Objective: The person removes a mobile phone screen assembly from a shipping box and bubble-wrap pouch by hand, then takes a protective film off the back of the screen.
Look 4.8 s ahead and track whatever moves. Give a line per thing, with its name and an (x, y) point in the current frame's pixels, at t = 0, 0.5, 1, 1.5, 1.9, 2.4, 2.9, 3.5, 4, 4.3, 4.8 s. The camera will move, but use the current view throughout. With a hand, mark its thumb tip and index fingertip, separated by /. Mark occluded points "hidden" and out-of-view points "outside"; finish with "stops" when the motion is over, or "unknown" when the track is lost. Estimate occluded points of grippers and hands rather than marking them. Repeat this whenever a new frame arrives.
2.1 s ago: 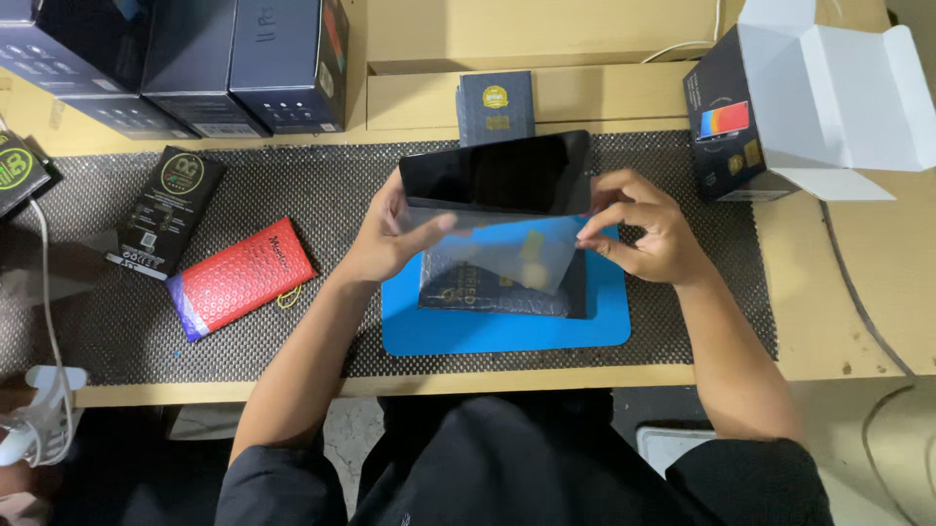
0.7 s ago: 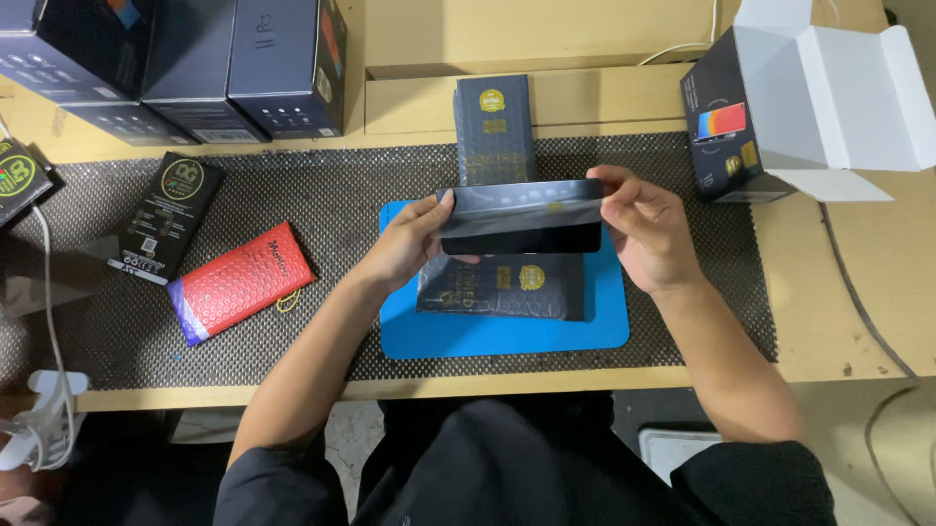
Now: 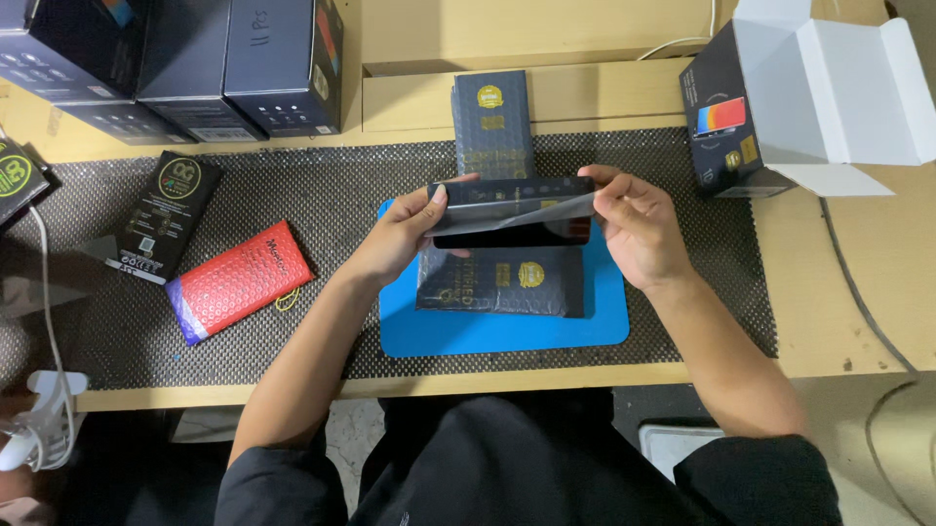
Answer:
phone screen assembly: (512, 215) (512, 215) (517, 206) (484, 144) (498, 165) (512, 183) (510, 177) (513, 185) (516, 192) (550, 228) (560, 243)
clear protective film: (512, 205) (514, 205) (529, 202) (524, 232) (521, 222) (524, 184) (513, 178) (516, 187) (520, 195) hidden hidden
left hand: (449, 194)/(480, 183) (447, 206)/(471, 220) (458, 212)/(469, 242) (462, 242)/(458, 200) (471, 247)/(466, 206) (478, 254)/(477, 229) (478, 248)/(482, 230) (475, 248)/(488, 224) (479, 241)/(489, 211) (469, 227)/(520, 268) (526, 285)/(538, 294)
right hand: (600, 210)/(603, 216) (599, 203)/(601, 210) (608, 215)/(613, 212) (610, 206)/(614, 208) (621, 206)/(626, 211) (623, 184)/(624, 188) (531, 275)/(516, 242) (572, 213)/(572, 154) (604, 194)/(597, 160) (599, 218)/(613, 220) (581, 197)/(584, 206)

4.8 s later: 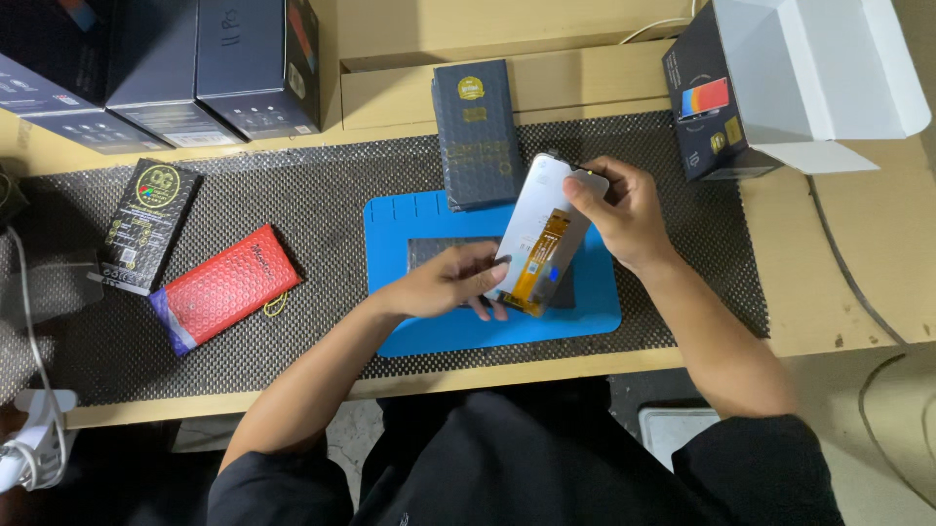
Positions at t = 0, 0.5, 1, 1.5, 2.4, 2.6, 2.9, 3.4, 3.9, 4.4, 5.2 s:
phone screen assembly: (546, 234) (492, 179) (484, 190) (478, 195) (431, 173) (435, 173) (457, 188) (480, 168) (499, 158) (504, 156) (491, 172)
left hand: (512, 278)/(526, 286) (486, 250)/(493, 234) (501, 253)/(500, 221) (494, 255)/(491, 221) (444, 213)/(425, 165) (447, 217)/(425, 168) (470, 238)/(461, 185) (504, 252)/(492, 222) (512, 259)/(510, 283) (486, 257)/(494, 294) (506, 272)/(504, 264)
right hand: (565, 186)/(569, 195) (538, 217)/(549, 166) (523, 228)/(519, 225) (489, 278)/(487, 272) (508, 291)/(494, 276) (518, 279)/(514, 292) (516, 252)/(511, 214) (521, 240)/(519, 210) (530, 220)/(525, 194) (534, 222)/(530, 193) (521, 234)/(512, 203)

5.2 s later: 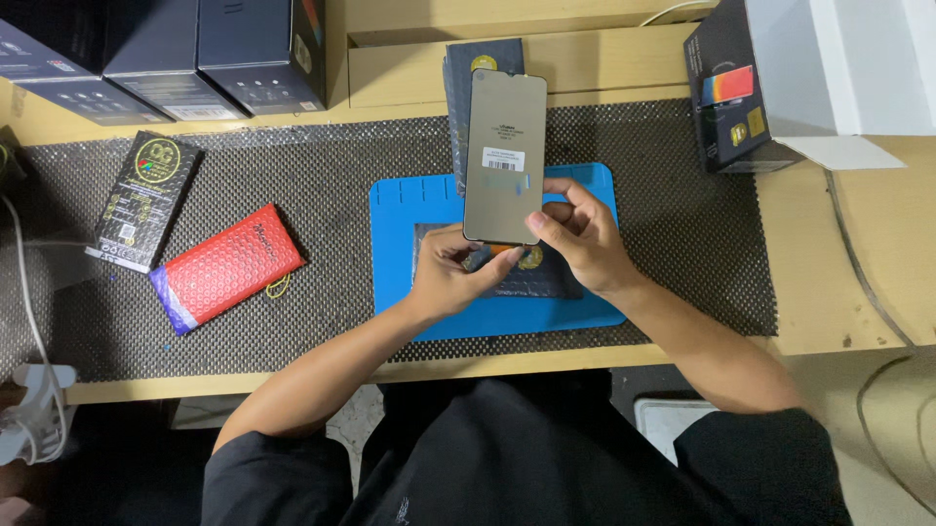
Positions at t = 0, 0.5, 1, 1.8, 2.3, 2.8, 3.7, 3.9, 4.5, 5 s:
phone screen assembly: (505, 158) (517, 150) (552, 121) (576, 96) (514, 143) (508, 145) (485, 201) (485, 204) (491, 179) (509, 139)
left hand: (516, 262)/(515, 254) (522, 263)/(519, 241) (517, 251)/(535, 251) (541, 306)/(556, 298) (520, 286)/(528, 260) (515, 273)/(527, 264) (516, 262)/(525, 271) (512, 262)/(519, 267) (518, 255)/(519, 259) (482, 239)/(474, 193)
right hand: (533, 223)/(524, 191) (529, 227)/(530, 192) (556, 199)/(563, 168) (590, 160)/(593, 138) (540, 210)/(545, 179) (539, 216)/(537, 189) (534, 242)/(515, 227) (531, 243)/(514, 229) (539, 238)/(524, 213) (547, 221)/(538, 195)

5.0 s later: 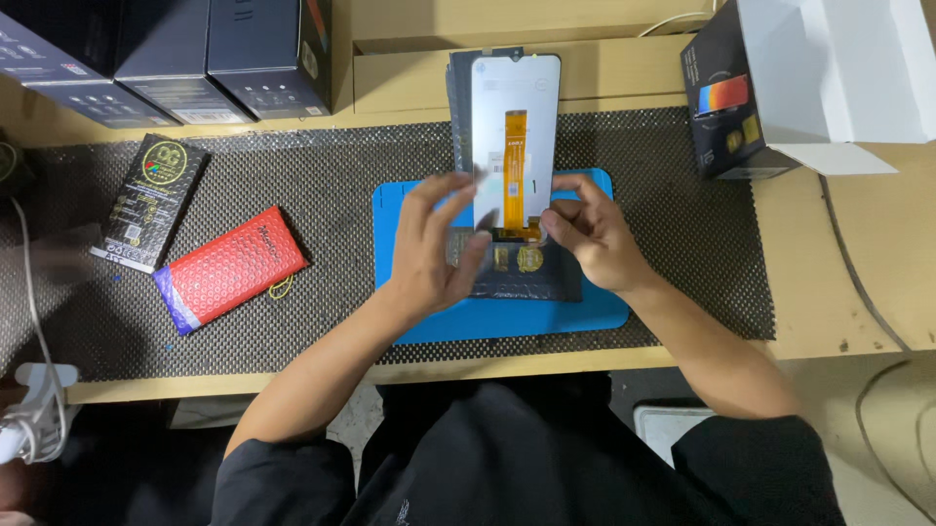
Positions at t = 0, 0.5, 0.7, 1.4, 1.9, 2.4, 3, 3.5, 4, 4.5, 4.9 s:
phone screen assembly: (513, 145) (508, 153) (513, 152) (528, 140) (516, 153) (508, 163) (509, 164) (519, 157) (514, 160) (521, 155) (579, 106)
left hand: (487, 241)/(480, 196) (506, 238)/(504, 222) (521, 255)/(518, 243) (506, 246)/(520, 269) (518, 257)/(523, 256) (529, 271)/(525, 262) (531, 262)/(525, 254) (526, 271)/(526, 255) (521, 265)/(525, 246) (529, 258)/(535, 248) (531, 262)/(543, 252)
right hand: (549, 224)/(541, 199) (546, 225)/(539, 202) (547, 224)/(539, 200) (561, 205)/(555, 182) (547, 211)/(544, 186) (540, 220)/(533, 196) (531, 224)/(527, 195) (539, 223)/(535, 194) (535, 226)/(532, 196) (540, 222)/(538, 194) (580, 178)/(586, 156)

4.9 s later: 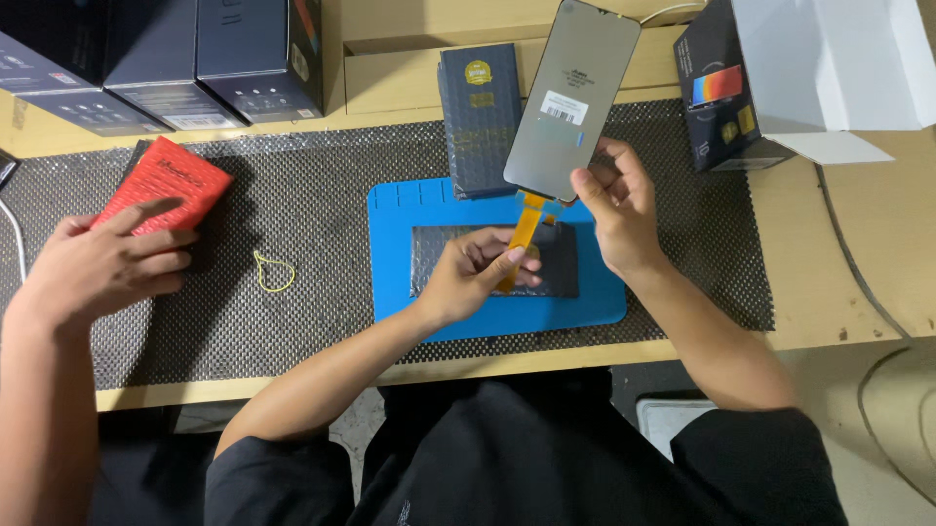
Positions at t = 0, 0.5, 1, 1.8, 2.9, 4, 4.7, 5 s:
phone screen assembly: (570, 101) (569, 98) (503, 154) (495, 175) (507, 189) (472, 177) (500, 182) (496, 184)
left hand: (527, 259)/(538, 248) (533, 289)/(543, 274) (521, 264)/(523, 249) (508, 249)/(520, 252) (489, 239)/(505, 225) (457, 230)/(462, 193) (481, 245)/(498, 230) (492, 244)/(492, 240)
right hand: (573, 173)/(579, 151) (583, 162)/(586, 138) (542, 214)/(535, 190) (534, 229)/(514, 207) (522, 230)/(530, 228) (512, 284)/(511, 177) (493, 259)/(515, 259) (500, 273)/(522, 272)

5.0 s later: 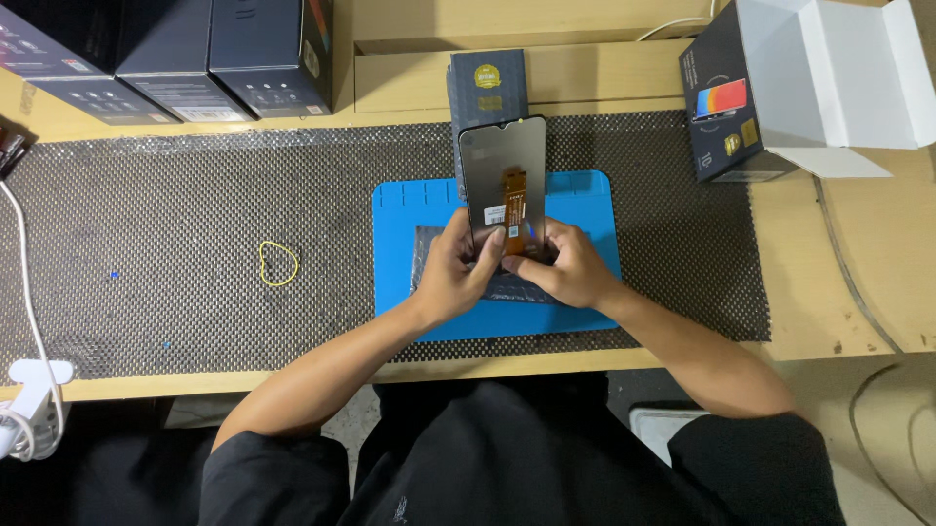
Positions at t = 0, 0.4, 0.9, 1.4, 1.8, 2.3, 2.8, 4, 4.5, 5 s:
phone screen assembly: (503, 187) (488, 207) (492, 196) (501, 198) (500, 197) (513, 238) (544, 283) (501, 231) (502, 233) (507, 243)
left hand: (496, 246)/(497, 242) (527, 252)/(504, 230) (505, 235)/(497, 189) (494, 243)/(495, 177) (494, 238)/(496, 200) (513, 245)/(524, 240) (544, 290)/(556, 290) (497, 238)/(533, 237) (496, 237)/(529, 246) (509, 248)/(527, 225)
right hand: (504, 275)/(526, 274) (496, 273)/(519, 280) (509, 248)/(517, 250) (513, 237)/(552, 263) (527, 234)/(544, 260) (512, 276)/(529, 255) (569, 196)/(576, 243) (505, 342)/(503, 220) (501, 341)/(506, 219) (511, 333)/(520, 218)

